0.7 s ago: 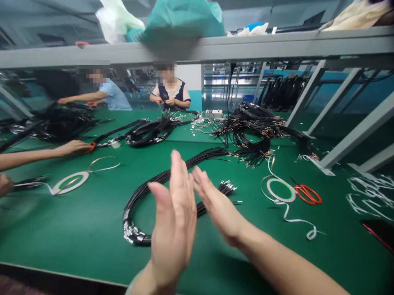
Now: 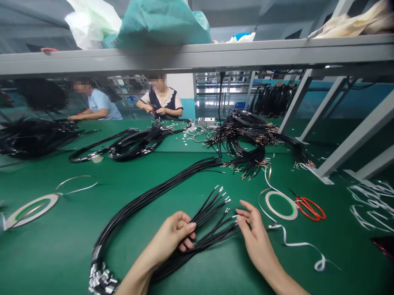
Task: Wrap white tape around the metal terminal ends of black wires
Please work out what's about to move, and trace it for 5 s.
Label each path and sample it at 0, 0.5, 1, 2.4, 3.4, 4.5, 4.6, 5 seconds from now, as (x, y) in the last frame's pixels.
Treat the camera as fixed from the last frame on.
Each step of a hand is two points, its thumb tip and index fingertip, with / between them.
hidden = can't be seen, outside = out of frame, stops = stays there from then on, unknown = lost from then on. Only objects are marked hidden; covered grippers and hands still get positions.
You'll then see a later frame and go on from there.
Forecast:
bundle of black wires: (111, 228) (115, 223) (115, 225) (120, 225) (114, 225) stops
thin white tape strip: (267, 179) (267, 179) (267, 179) (270, 201) (263, 219) (248, 234) (255, 219) (246, 211)
curled white tape backing: (302, 245) (302, 245) (302, 245) (302, 245) (279, 290) (380, 210) (380, 210) hidden
left hand: (196, 223)/(191, 225) (191, 216)/(187, 213) (198, 232)/(191, 231) (200, 275)/(210, 249) (252, 241)/(257, 247) (299, 202)/(299, 207) (254, 212)/(256, 210) (226, 238)/(226, 230)
right hand: (241, 216)/(242, 202) (247, 222)/(242, 205) (237, 223)/(237, 207) (285, 216)/(271, 207) (260, 247)/(259, 254) (264, 291)/(252, 288) (261, 289)/(251, 283) (226, 241)/(225, 245)

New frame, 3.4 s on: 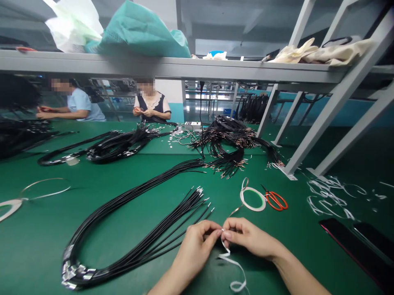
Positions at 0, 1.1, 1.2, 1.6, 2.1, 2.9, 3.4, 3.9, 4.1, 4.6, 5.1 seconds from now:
thin white tape strip: (234, 212) (220, 226) (226, 212) (220, 206) (218, 205) stops
curled white tape backing: (236, 267) (306, 193) (306, 193) hidden hidden hidden hidden hidden hidden hidden hidden
left hand: (220, 229)/(225, 235) (257, 193)/(259, 198) (223, 204)/(225, 203) (197, 229)/(199, 223) (193, 233)/(202, 225) (198, 230)/(201, 235) (197, 229)/(201, 232) (198, 229)/(201, 231) (197, 228)/(201, 231) (195, 232)/(200, 231) (198, 232)/(201, 234)
right hand: (225, 233)/(225, 241) (224, 269)/(217, 270) (222, 267)/(216, 266) (196, 231)/(197, 236) (201, 230)/(202, 233) (202, 232)/(198, 231) (202, 231)/(199, 227) (204, 228)/(203, 234) (201, 229)/(201, 231) (201, 227)/(201, 237) (203, 229)/(202, 233)

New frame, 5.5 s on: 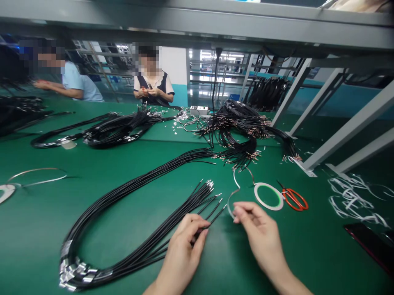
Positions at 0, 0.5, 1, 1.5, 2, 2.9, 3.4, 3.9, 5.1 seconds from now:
bundle of black wires: (83, 221) (82, 219) (66, 216) (77, 220) stops
thin white tape strip: (233, 193) (253, 196) (255, 203) (250, 200) (246, 203) (250, 201) (246, 204) (232, 201) (235, 204)
single black wire with metal terminal: hidden (192, 235) (177, 244) (157, 257) (153, 265) (152, 266) (153, 267) (154, 266) (158, 259)
left hand: (208, 232)/(213, 227) (162, 225)/(175, 205) (193, 225)/(193, 221) (212, 213)/(210, 214) (216, 224)/(213, 225) (214, 221)/(213, 218) (216, 223)/(217, 224) (212, 222)/(214, 230) (212, 227)/(217, 215)
right hand: (239, 210)/(236, 206) (238, 206)/(235, 206) (230, 214)/(233, 216) (227, 207)/(221, 205) (221, 215)/(218, 218) (228, 216)/(230, 206) (221, 224)/(222, 213) (217, 227)/(212, 218) (221, 223)/(221, 226)

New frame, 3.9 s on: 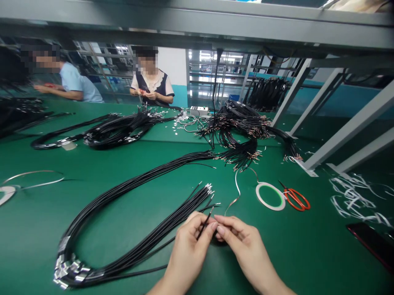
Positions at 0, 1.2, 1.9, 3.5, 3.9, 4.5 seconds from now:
single black wire with metal terminal: (156, 269) (160, 262) (163, 261) (162, 273) stops
left hand: (215, 224)/(216, 232) (215, 228)/(219, 217) (216, 232)/(225, 220) (214, 220)/(219, 225) unknown
right hand: (219, 228)/(214, 219) (224, 224)/(223, 227) (225, 218)/(224, 225) unknown

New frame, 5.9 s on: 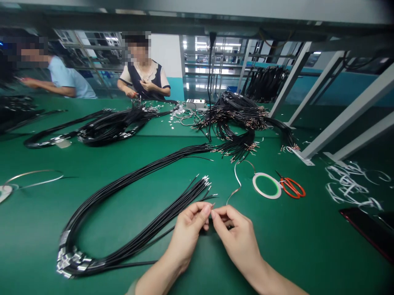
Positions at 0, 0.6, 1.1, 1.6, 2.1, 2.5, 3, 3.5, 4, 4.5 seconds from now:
thin white tape strip: (235, 192) (235, 192) (231, 191) (226, 193) (228, 193) (224, 194) (221, 192) (222, 195) (225, 192) (238, 183)
single black wire with metal terminal: (148, 263) (148, 264) (145, 266) (141, 266) (145, 266) (140, 268) (135, 267) (135, 266) (142, 270) (160, 263)
left hand: (212, 208)/(213, 208) (214, 210)/(212, 211) (214, 211)/(213, 216) (213, 211)/(213, 216) (213, 212)/(211, 214) (212, 213)/(213, 217) (212, 213)/(211, 225) (217, 219)/(219, 230) (213, 220)/(215, 222) (226, 234)/(228, 230)
right hand: (215, 216)/(212, 221) (216, 214)/(211, 219) (217, 213)/(212, 218) (216, 209)/(213, 214) (214, 212)/(212, 217) (213, 211)/(211, 216) (213, 210)/(212, 217) (228, 195)/(224, 197) (222, 203)/(222, 195) (236, 191)/(234, 183)

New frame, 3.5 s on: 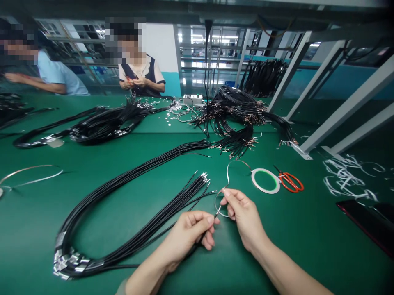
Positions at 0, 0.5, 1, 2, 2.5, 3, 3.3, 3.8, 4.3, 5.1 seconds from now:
thin white tape strip: (220, 192) (224, 189) (237, 179) (232, 186) (224, 185) (223, 189) (222, 188) (225, 188) (229, 189) (227, 194)
single black wire with metal terminal: (133, 266) (141, 270) (159, 261) (150, 263) stops
single black wire with metal terminal: hidden hidden (168, 227) (159, 245) (162, 226) (145, 266) (145, 258) (147, 247) (148, 252) (147, 259)
left hand: (216, 216)/(218, 226) (212, 217)/(214, 219) (225, 231)/(227, 227) (209, 214)/(213, 217) (211, 211)/(212, 215) (209, 213)/(206, 207) (208, 207)/(206, 204) (208, 209)/(214, 211) (208, 212)/(213, 213) unknown
right hand: (227, 191)/(223, 194) (221, 200)/(220, 192) (235, 188)/(232, 179) (225, 195)/(229, 184) (216, 203)/(219, 189) (219, 208)/(211, 195) (214, 214)/(208, 196) (215, 212)/(211, 191) (212, 215)/(208, 210) (210, 216)/(202, 203)

